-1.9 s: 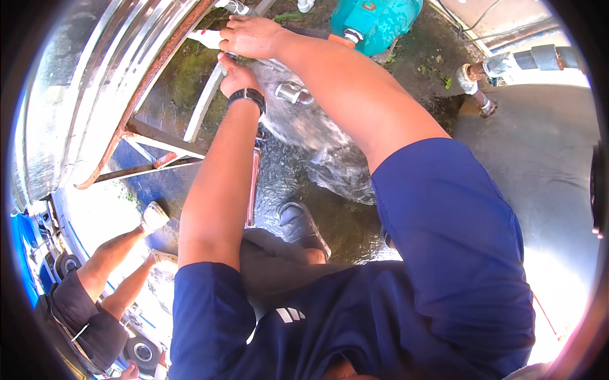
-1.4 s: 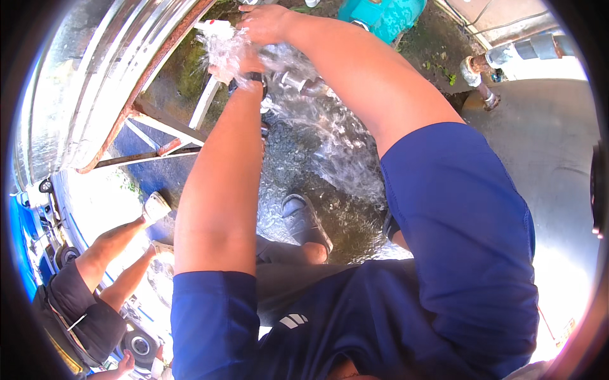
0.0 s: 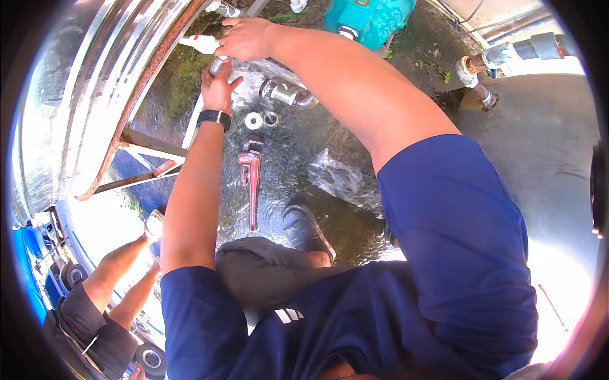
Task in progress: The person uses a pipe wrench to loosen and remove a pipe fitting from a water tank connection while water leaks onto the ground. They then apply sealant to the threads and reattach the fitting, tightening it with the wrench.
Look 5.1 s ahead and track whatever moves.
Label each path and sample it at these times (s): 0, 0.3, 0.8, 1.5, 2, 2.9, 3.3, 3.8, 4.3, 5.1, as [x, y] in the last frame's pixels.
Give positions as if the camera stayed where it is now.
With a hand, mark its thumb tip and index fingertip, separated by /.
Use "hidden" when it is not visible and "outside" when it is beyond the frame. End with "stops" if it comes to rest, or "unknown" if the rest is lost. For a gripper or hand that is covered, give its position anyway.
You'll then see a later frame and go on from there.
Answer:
wrench with orange and black handle: hidden hidden [304, 32] [304, 32] [263, 27] [255, 45] [231, 71] [211, 52] [196, 60] [185, 62]
short grey pipe fitting with white threads: [217, 66] [217, 80] [233, 161] [233, 184] hidden hidden hidden [235, 186] stops
left hand: [219, 59]/[219, 60] [222, 67]/[213, 79] [225, 156]/[222, 169] [236, 183]/[225, 181] [239, 103]/[227, 113] [239, 19]/[227, 29] [212, 30]/[222, 40] [203, 59]/[199, 77] [189, 73]/[185, 85] [196, 75]/[183, 86]
right hand: [234, 49]/[224, 54] [239, 51]/[234, 51] [247, 82]/[247, 82] [343, 162]/[345, 158] [239, 29]/[252, 30] [252, 20]/[241, 25] [225, 16]/[226, 16] [233, 9]/[217, 18] [219, 24]/[216, 22] [227, 34]/[228, 41]

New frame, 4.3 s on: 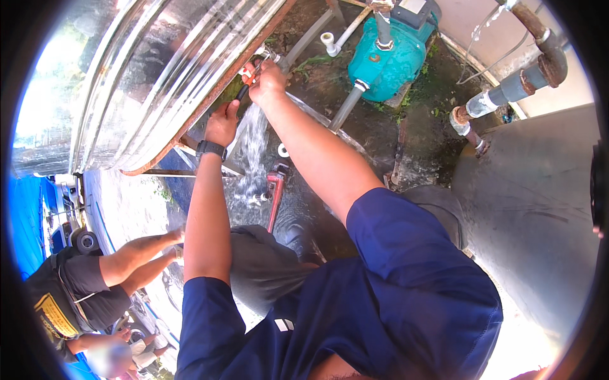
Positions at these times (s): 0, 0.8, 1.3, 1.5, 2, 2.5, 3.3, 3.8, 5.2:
wrench with orange and black handle: [244, 89] [235, 88] [255, 85] [256, 87] [256, 86] [254, 87] [248, 88] [247, 92] [257, 85]
dark steel adjustable wrench: [398, 152] [398, 152] [398, 152] [394, 159] [381, 162] [300, 111] [294, 95] [319, 66] [307, 54]
left hand: [237, 100]/[233, 107] [242, 102]/[231, 107] [249, 95]/[233, 110] [249, 95]/[241, 110] [251, 95]/[237, 107] [251, 100]/[239, 107] [244, 105]/[231, 109] [247, 104]/[235, 112] [246, 96]/[243, 115]
right hand: [265, 62]/[263, 60] [269, 74]/[270, 79] [408, 163]/[403, 160] [405, 161]/[400, 158] [389, 184]/[399, 168] [292, 80]/[294, 93] [286, 85]/[301, 93] [295, 69]/[316, 63] [320, 48]/[350, 38]

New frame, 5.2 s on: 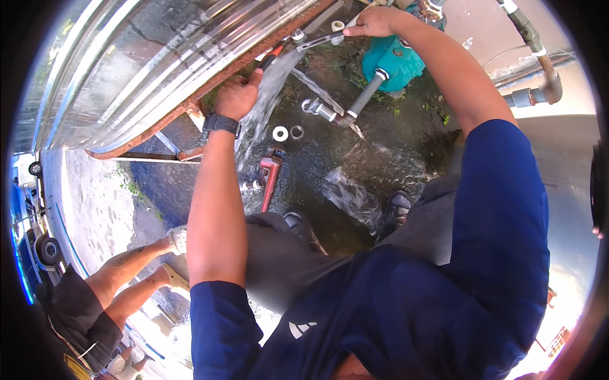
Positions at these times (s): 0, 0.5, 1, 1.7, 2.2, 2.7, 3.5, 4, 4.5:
dark steel adjustable wrench: [338, 36] [334, 37] [328, 40] hidden hidden hidden [317, 52] [321, 49] [315, 55]
left hand: [259, 69]/[246, 91] [259, 69]/[242, 82] [259, 65]/[238, 80] [265, 70]/[249, 77] [265, 64]/[251, 75] [266, 66]/[246, 76] [267, 76]/[254, 95] stops
right hand: [344, 34]/[369, 30] [345, 34]/[368, 32] [337, 38]/[362, 36] [340, 36]/[357, 34] [336, 40]/[356, 37] [336, 41]/[350, 37] [305, 59]/[320, 50] [322, 51]/[333, 38] [321, 56]/[331, 60]

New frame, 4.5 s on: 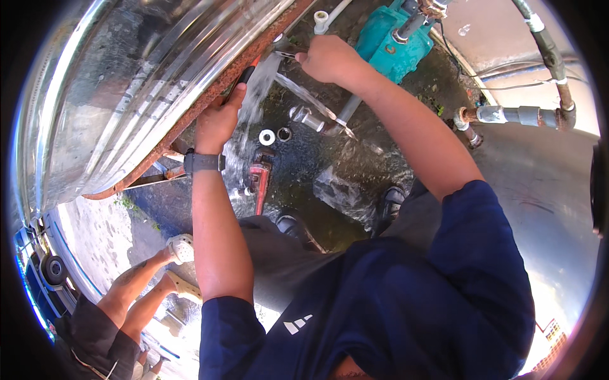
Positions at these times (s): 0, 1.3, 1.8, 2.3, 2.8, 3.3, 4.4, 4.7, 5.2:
dark steel adjustable wrench: [297, 57] [289, 53] [286, 53] [323, 57] [313, 64] [308, 64] [348, 90] [351, 91] [311, 66]
right hand: [303, 58]/[315, 60] [292, 57]/[309, 52] [286, 54]/[304, 47] [329, 58]/[320, 68] [319, 66]/[327, 80] [315, 70]/[324, 83] [311, 70]/[325, 83] [313, 69]/[326, 82] [308, 77]/[328, 71]

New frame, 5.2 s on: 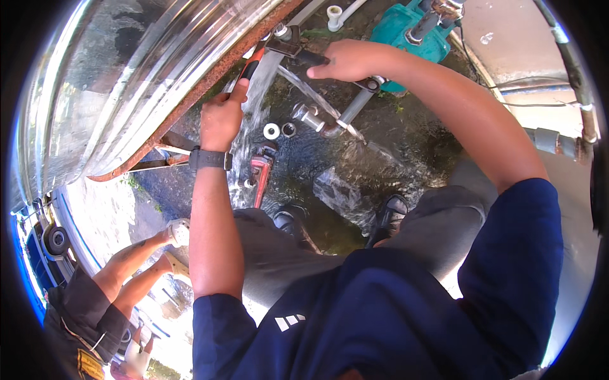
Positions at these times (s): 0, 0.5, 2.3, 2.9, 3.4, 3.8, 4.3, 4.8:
large red pipe wrench: [263, 175] [263, 175] [300, 162] [317, 166] [319, 158] [306, 163] [329, 168] [336, 165]
dark steel adjustable wrench: [319, 62] [324, 36] [337, 178] stops
left hand: [245, 81]/[241, 102] [249, 77]/[242, 98] [253, 87]/[236, 87] [260, 81]/[244, 85] [256, 81]/[247, 89] [250, 77]/[244, 86] [252, 77]/[246, 82] [252, 72]/[245, 81]
right hand: [312, 74]/[336, 68] [339, 40]/[343, 39] [293, 165]/[310, 165] [317, 180]/[313, 149] [311, 159]/[312, 149] [291, 152]/[300, 156] [298, 172]/[317, 162] [313, 164]/[320, 149]

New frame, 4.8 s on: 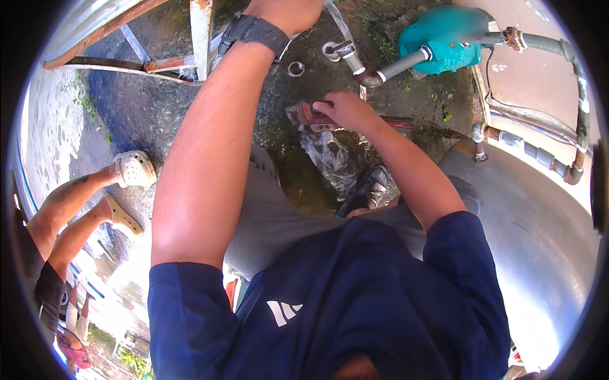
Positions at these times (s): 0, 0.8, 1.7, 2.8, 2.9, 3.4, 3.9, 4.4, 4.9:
large red pipe wrench: [344, 118] [352, 116] [354, 119] [329, 119] [343, 117] [397, 50] [396, 37] [381, 60] [416, 8]
left hand: outside outside outside outside outside/[303, 9] outside/[295, 8] stops
right hand: [316, 111]/[325, 99] [320, 114]/[332, 102] [322, 110]/[335, 97] [329, 136]/[337, 107] [345, 136]/[354, 111] [383, 6]/[390, 13] [368, 1]/outside [370, 21]/[382, 23] [405, 1]/[433, 9]

